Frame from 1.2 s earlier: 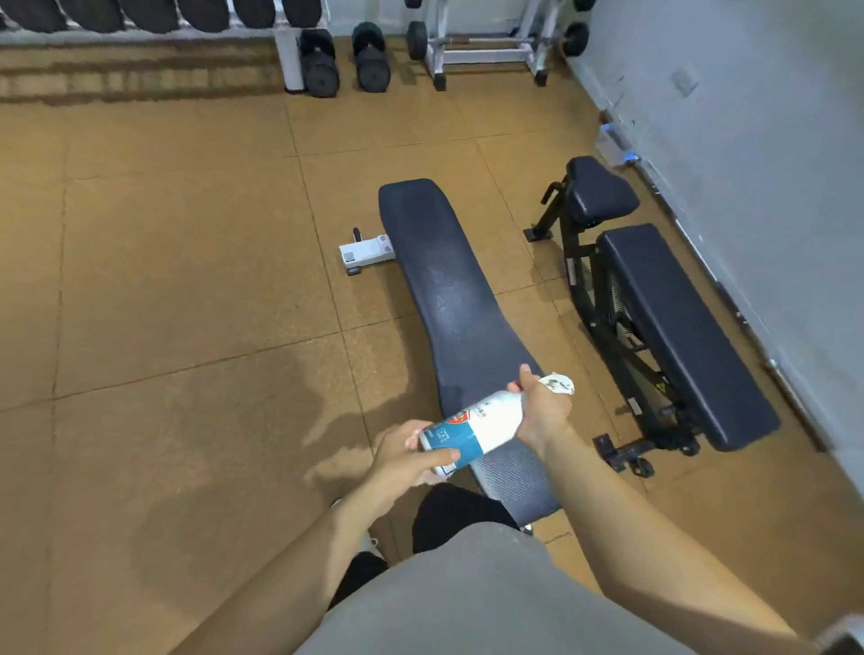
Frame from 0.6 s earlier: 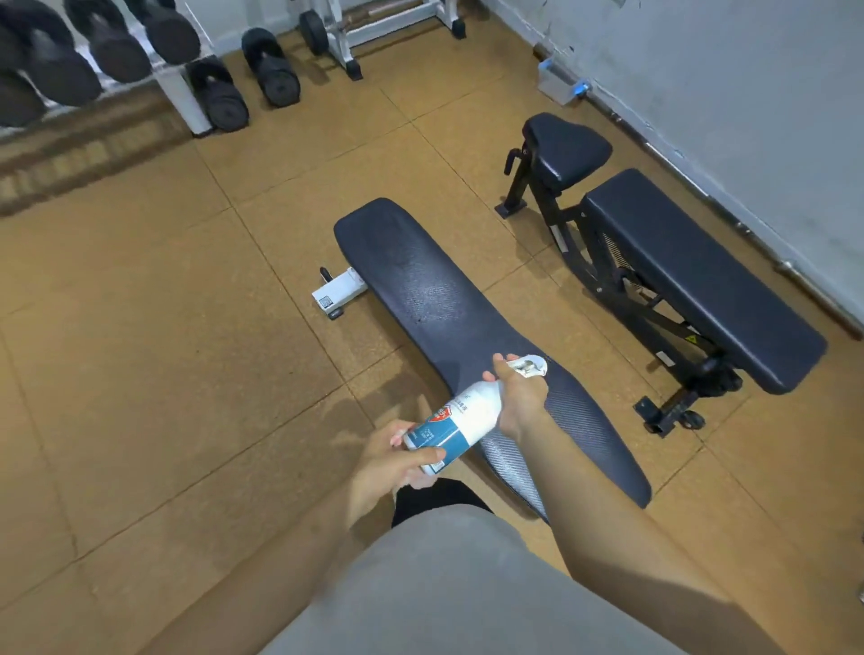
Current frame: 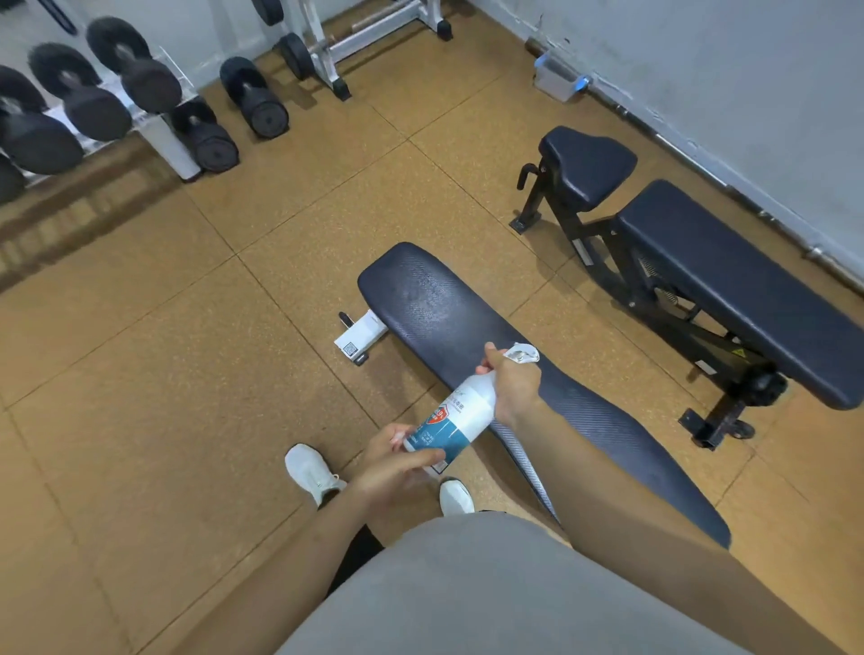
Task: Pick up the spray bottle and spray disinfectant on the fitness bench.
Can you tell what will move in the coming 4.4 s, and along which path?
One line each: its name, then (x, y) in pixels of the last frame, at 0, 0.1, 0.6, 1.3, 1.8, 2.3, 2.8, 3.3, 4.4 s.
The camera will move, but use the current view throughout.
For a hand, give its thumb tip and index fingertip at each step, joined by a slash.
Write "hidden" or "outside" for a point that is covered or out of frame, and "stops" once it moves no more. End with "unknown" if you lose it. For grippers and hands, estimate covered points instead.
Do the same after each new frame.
white and teal spray bottle: (462, 416) (438, 395) (312, 316) (292, 206) (297, 110) outside outside outside outside
small pink cloth: (402, 442) (378, 419) (245, 328) (231, 181) (247, 94) outside outside outside outside
left hand: (439, 462)/(421, 441) (412, 441)/(399, 421) (271, 336)/(278, 328) (250, 194)/(252, 194) (250, 107)/(263, 106) outside outside outside outside
right hand: (484, 349)/(496, 357) (460, 334)/(471, 340) (347, 268)/(363, 273) (341, 192)/(337, 205) (352, 101)/(343, 109) outside outside outside outside

